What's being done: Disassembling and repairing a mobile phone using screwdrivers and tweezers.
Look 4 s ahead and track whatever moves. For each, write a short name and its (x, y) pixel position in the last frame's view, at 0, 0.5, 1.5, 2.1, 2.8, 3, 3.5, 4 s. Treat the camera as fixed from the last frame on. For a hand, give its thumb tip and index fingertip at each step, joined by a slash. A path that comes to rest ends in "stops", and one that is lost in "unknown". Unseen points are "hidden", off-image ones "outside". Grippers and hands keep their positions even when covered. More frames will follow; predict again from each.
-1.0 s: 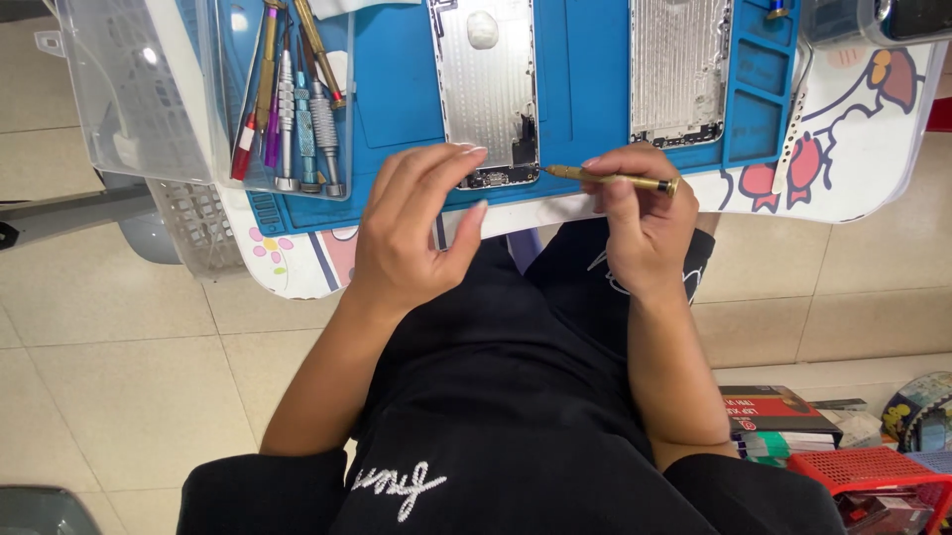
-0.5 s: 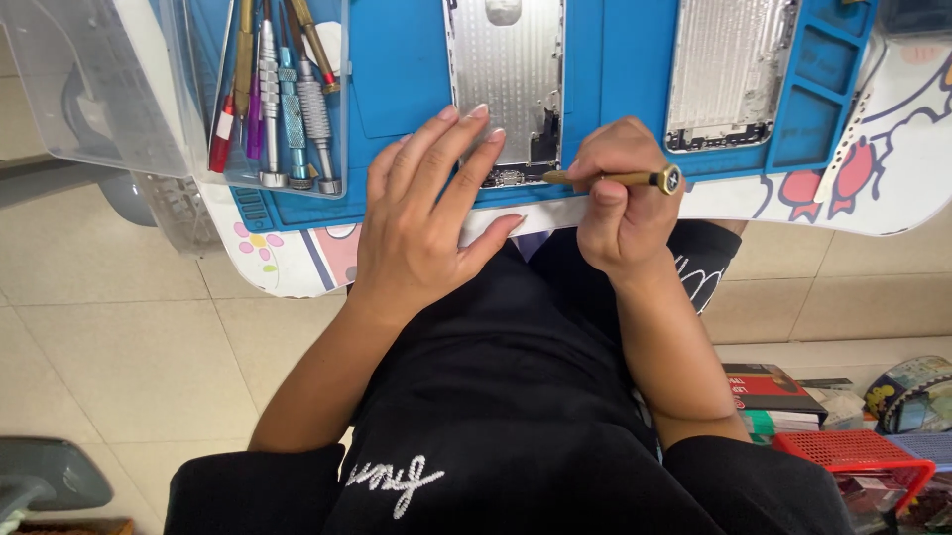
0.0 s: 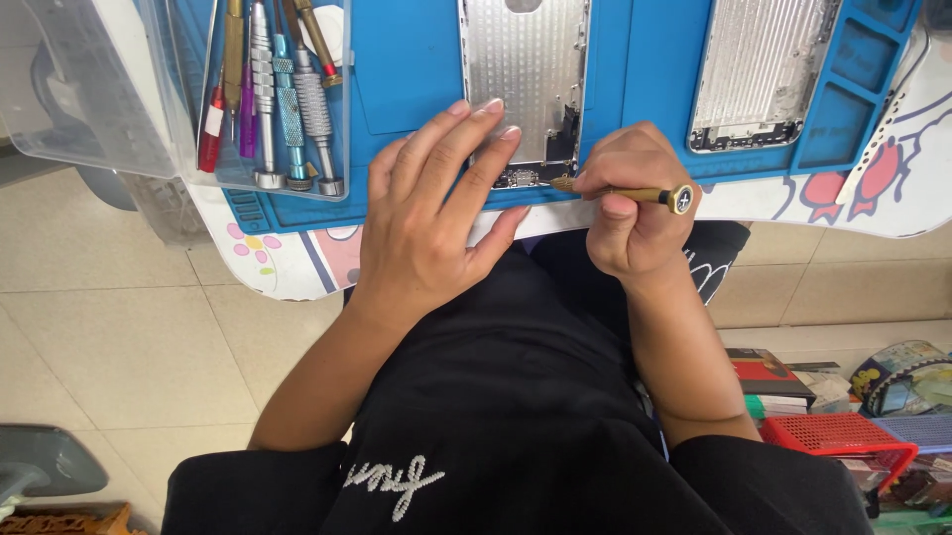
gold precision screwdriver: (625, 192) (616, 221) hidden hidden (547, 200) (555, 203) (573, 208) (592, 214)
right hand: (601, 203)/(595, 173) (555, 222)/(564, 192) (541, 214)/(540, 191) (546, 218)/(518, 182) (558, 209)/(539, 179) (555, 207)/(559, 193) (584, 224)/(558, 202) (581, 220)/(567, 189)

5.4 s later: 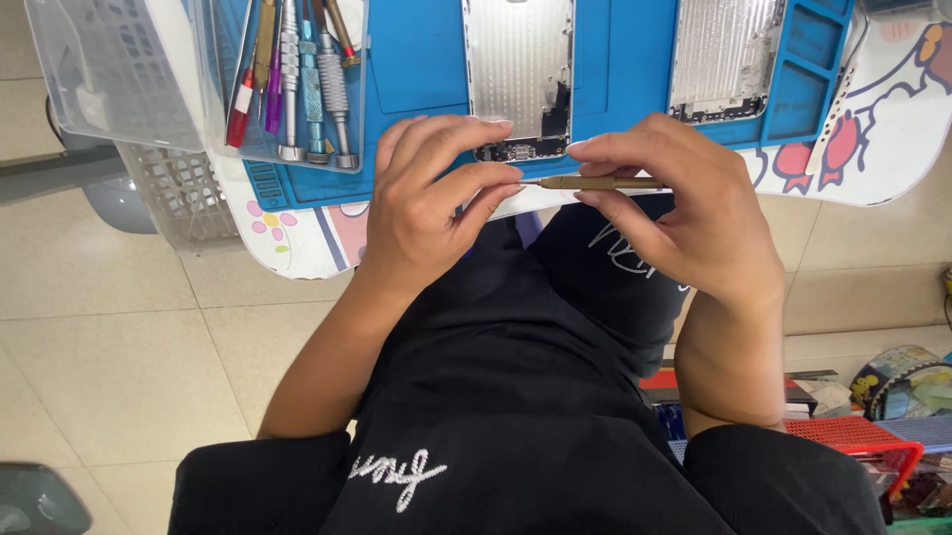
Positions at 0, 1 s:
gold precision screwdriver: (602, 183) (744, 79)
right hand: (586, 198)/(581, 150) (728, 79)/(770, 72)

